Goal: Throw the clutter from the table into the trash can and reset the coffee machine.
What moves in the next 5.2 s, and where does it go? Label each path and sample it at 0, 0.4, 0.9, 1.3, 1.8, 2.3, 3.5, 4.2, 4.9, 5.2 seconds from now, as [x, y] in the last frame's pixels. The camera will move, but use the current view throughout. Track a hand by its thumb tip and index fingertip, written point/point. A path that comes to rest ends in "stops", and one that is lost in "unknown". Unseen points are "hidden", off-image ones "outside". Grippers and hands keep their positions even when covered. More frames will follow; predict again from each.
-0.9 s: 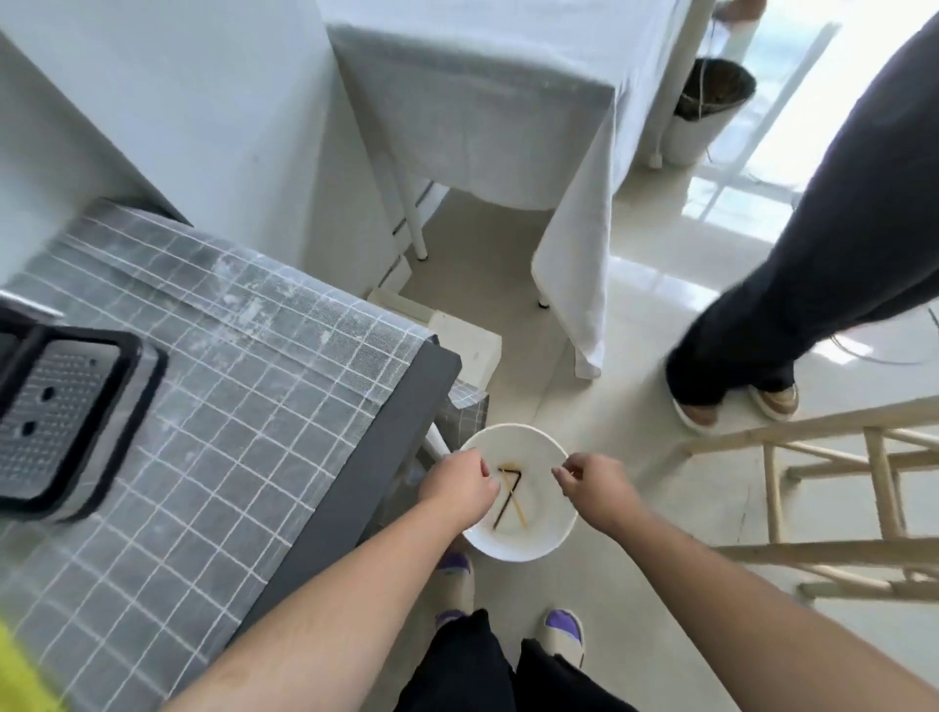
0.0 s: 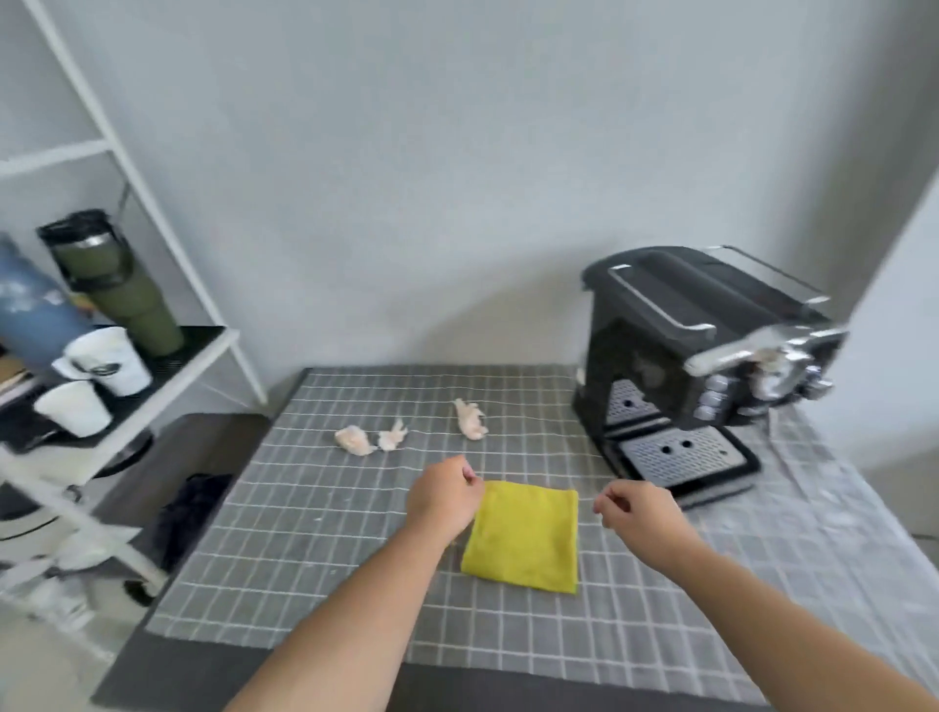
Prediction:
crumpled tissue: [354, 439] [353, 424] [350, 416] [387, 412] [472, 407] outside hidden hidden hidden hidden
crumpled tissue: [392, 436] [392, 436] [392, 436] [401, 436] [476, 429] outside hidden hidden hidden hidden
crumpled tissue: [469, 420] [453, 404] [453, 405] [469, 413] [548, 426] outside hidden hidden hidden hidden
left hand: [474, 474]/[474, 484] [369, 444]/[359, 418] [354, 430]/[350, 425] [403, 440]/[401, 423] [468, 429]/[477, 415] outside/[907, 711] outside outside [612, 389]/[607, 355] [653, 266]/[618, 271]
right hand: [600, 501]/[604, 523] [463, 430]/[463, 416] [464, 424]/[463, 420] [476, 433]/[477, 426] [548, 450]/[548, 441] outside outside outside [836, 386]/[820, 397] [817, 248]/[818, 252]

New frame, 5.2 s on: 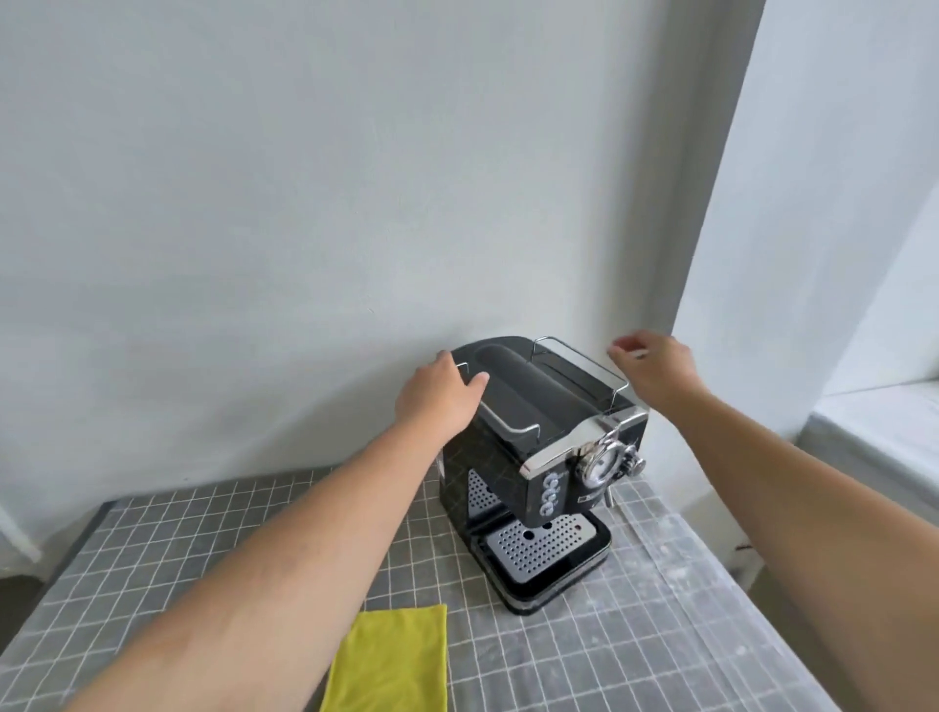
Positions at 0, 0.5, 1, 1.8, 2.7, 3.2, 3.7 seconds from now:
black coffee machine: [536, 462] [537, 460] [498, 456] [499, 459] [522, 438] stops
folded yellow cloth: [390, 664] [390, 664] [390, 664] [390, 664] [390, 664] [383, 664] [324, 667]
left hand: [481, 369]/[453, 373] [464, 390]/[474, 410] [427, 373]/[433, 386] [427, 374]/[426, 391] [351, 672]/[317, 642] [346, 652]/[339, 663] [277, 663]/[270, 641]
right hand: [611, 345]/[613, 346] [581, 354]/[587, 367] [559, 360]/[562, 371] [559, 360]/[567, 375] [437, 638]/[440, 634] [409, 634]/[413, 638] [350, 634]/[359, 607]

